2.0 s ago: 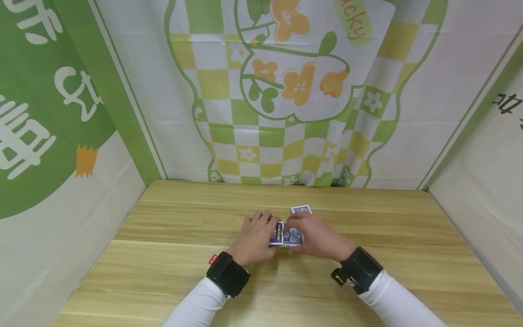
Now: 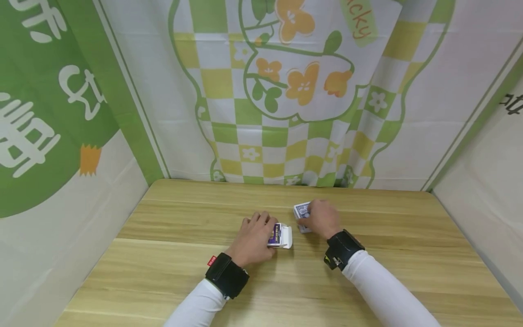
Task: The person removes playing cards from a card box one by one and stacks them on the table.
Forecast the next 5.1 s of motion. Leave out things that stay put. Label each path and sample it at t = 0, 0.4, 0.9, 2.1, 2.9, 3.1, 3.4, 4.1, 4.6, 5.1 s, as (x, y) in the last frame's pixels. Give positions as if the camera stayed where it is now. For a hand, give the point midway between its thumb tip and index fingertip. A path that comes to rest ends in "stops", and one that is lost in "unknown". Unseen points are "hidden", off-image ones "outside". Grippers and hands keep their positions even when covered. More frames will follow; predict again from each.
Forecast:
right hand: (296, 220) (296, 219) (296, 220) (296, 221) (294, 217) (284, 217) (279, 231) (291, 227) (281, 240) (285, 241)

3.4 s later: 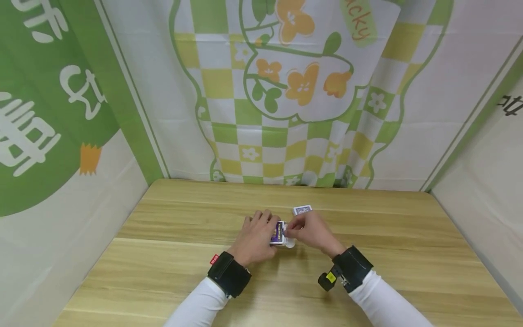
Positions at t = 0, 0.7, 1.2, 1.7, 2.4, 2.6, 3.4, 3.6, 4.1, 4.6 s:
blue-backed playing card: hidden (290, 231) (293, 234) (294, 236) (308, 215) (305, 215) stops
right hand: (279, 231) (290, 227) (281, 240) (284, 241) (299, 215) (297, 217) stops

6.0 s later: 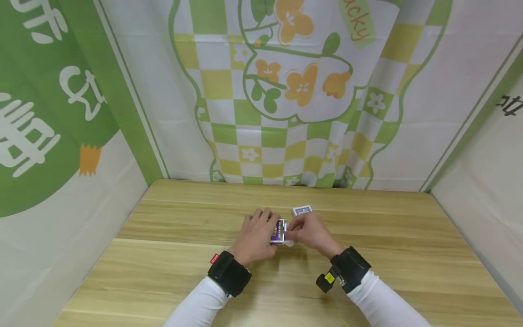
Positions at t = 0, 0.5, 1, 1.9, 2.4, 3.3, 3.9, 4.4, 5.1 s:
blue-backed playing card: hidden (289, 233) (295, 238) (303, 215) stops
right hand: (279, 232) (287, 230) (291, 241) (296, 218) (296, 221) (296, 222) (293, 216) (282, 236) (283, 242)

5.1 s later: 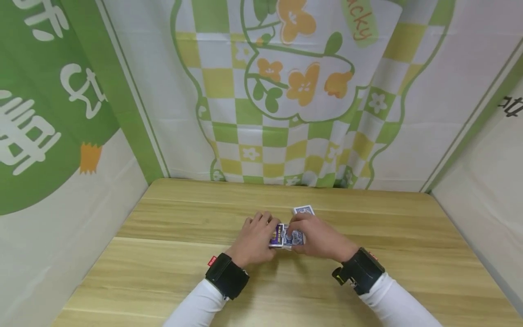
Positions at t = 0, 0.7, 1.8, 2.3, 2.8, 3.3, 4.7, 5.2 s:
blue-backed playing card: (294, 236) (310, 215) (302, 216) (302, 216) (301, 217) hidden (300, 212) (300, 212)
right hand: (284, 242) (303, 218) (297, 219) (296, 218) (295, 218) (280, 221) (286, 229) (279, 241)

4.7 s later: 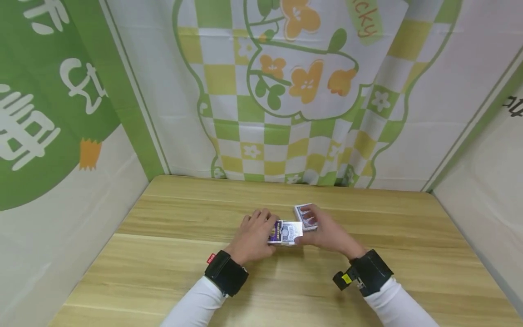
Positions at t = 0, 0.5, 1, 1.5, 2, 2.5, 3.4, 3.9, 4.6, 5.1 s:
blue-backed playing card: (291, 232) (292, 235) (290, 232) (293, 230) (296, 233) (316, 218) (303, 215) (303, 216) (305, 210) (305, 210)
right hand: (287, 227) (280, 240) (280, 235) (286, 234) (288, 236) (305, 223) (297, 219) (296, 219) (279, 231) (279, 234)

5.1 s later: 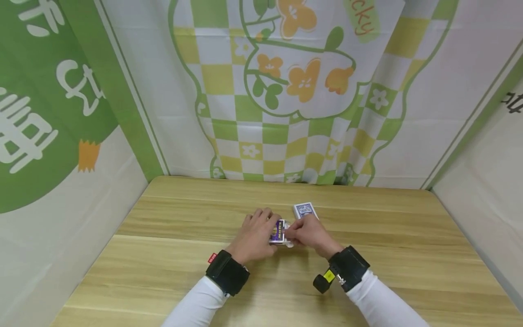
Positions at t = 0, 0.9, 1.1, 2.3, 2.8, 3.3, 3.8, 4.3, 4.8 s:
blue-backed playing card: hidden (289, 232) (291, 234) (310, 214) (304, 211) (302, 213) stops
right hand: (278, 233) (280, 235) (280, 241) (300, 217) (294, 211) stops

